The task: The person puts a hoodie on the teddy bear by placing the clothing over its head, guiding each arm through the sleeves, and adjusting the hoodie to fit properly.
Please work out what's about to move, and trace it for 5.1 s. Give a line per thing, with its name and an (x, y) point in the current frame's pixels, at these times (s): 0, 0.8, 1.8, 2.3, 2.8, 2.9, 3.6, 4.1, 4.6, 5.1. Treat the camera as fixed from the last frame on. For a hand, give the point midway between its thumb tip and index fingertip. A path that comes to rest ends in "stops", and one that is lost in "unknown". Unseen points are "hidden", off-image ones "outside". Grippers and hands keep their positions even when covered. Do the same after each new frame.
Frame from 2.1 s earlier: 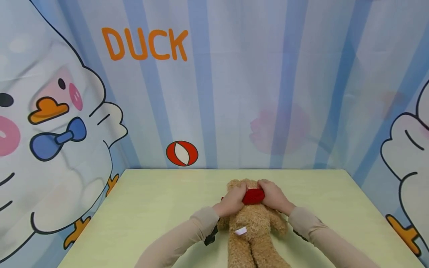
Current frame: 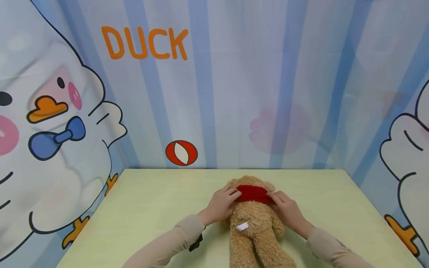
tan teddy bear: (252, 217) (252, 214) (254, 208) (251, 205) (248, 202) (248, 202) (252, 207) stops
small red hoodie: (253, 194) (251, 191) (253, 188) (250, 187) (244, 181) (244, 182) (250, 188) (255, 186) stops
left hand: (238, 192) (240, 202) (242, 192) (233, 185) (228, 185) (228, 183) (243, 189) (245, 186) (239, 183) (239, 183)
right hand: (262, 193) (259, 201) (260, 197) (264, 201) (260, 194) (260, 194) (268, 201) (263, 202) (255, 196) (249, 195)

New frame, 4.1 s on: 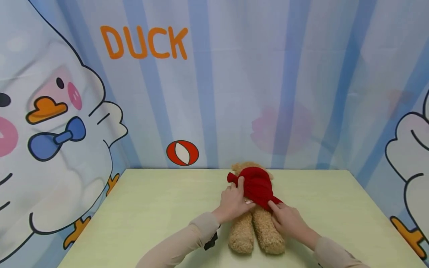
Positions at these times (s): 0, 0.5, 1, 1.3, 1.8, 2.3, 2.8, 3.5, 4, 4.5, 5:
small red hoodie: (257, 187) (257, 185) (257, 188) (255, 190) (251, 190) (251, 189) (251, 191) (250, 193) stops
left hand: (246, 187) (240, 184) (241, 184) (239, 185) (230, 194) (239, 196) (237, 197) (236, 169) (235, 176) stops
right hand: (264, 203) (256, 197) (251, 196) (250, 196) (249, 192) (246, 194) (246, 196) (259, 179) (256, 178) (257, 176) (255, 182)

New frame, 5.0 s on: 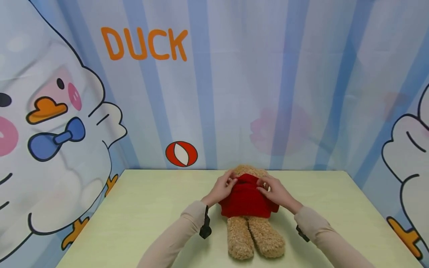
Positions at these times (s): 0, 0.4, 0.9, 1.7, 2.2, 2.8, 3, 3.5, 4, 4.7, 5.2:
tan teddy bear: (249, 208) (250, 209) (252, 207) (251, 209) (252, 209) (252, 211) (251, 210) (250, 209) (249, 209) (249, 208) (251, 193)
small red hoodie: (248, 197) (248, 198) (251, 194) (251, 197) (251, 197) (251, 199) (250, 198) (250, 197) (248, 197) (249, 196) (241, 182)
left hand: (236, 177) (235, 186) (236, 182) (244, 177) (234, 182) (231, 187) (230, 189) (231, 186) (225, 181) (240, 178) (236, 179)
right hand: (253, 183) (254, 183) (260, 183) (255, 178) (262, 183) (263, 185) (260, 186) (264, 190) (262, 186) (255, 185) (252, 172)

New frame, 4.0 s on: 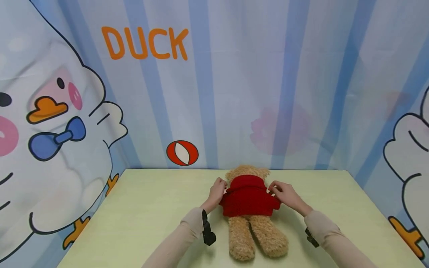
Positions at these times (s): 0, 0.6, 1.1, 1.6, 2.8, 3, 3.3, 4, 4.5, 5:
tan teddy bear: (250, 208) (250, 208) (252, 193) (251, 202) (245, 207) stops
small red hoodie: (249, 197) (250, 196) (242, 182) (244, 190) (243, 196) (242, 196) (243, 198) stops
left hand: (226, 181) (241, 178) (237, 178) unknown
right hand: (263, 186) (256, 185) (253, 172) (252, 192) (253, 192) (252, 195) (251, 197) (261, 199) (263, 204) (264, 192)

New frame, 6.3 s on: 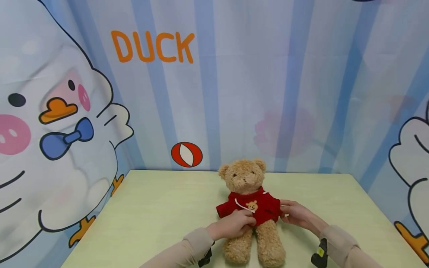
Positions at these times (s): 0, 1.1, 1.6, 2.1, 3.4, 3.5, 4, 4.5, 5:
left hand: (249, 221) (249, 223) (250, 212) (224, 198) (227, 208) (228, 208) (229, 208) (228, 211) (229, 207)
right hand: (269, 200) (274, 186) (274, 189) (274, 190) (259, 204) stops

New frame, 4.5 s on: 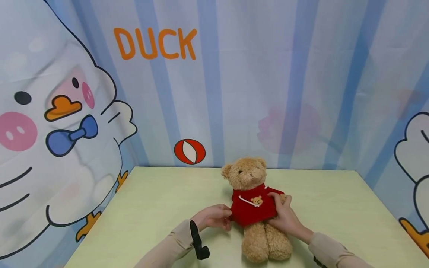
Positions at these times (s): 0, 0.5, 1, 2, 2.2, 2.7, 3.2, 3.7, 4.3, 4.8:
left hand: (231, 208) (232, 203) (232, 205) (229, 199) (229, 203) (228, 203) (230, 203) (226, 197) (232, 193) (228, 191)
right hand: (263, 201) (263, 201) (264, 201) (264, 202) (264, 202) (268, 188) (272, 189) (273, 189) (276, 189) (275, 185)

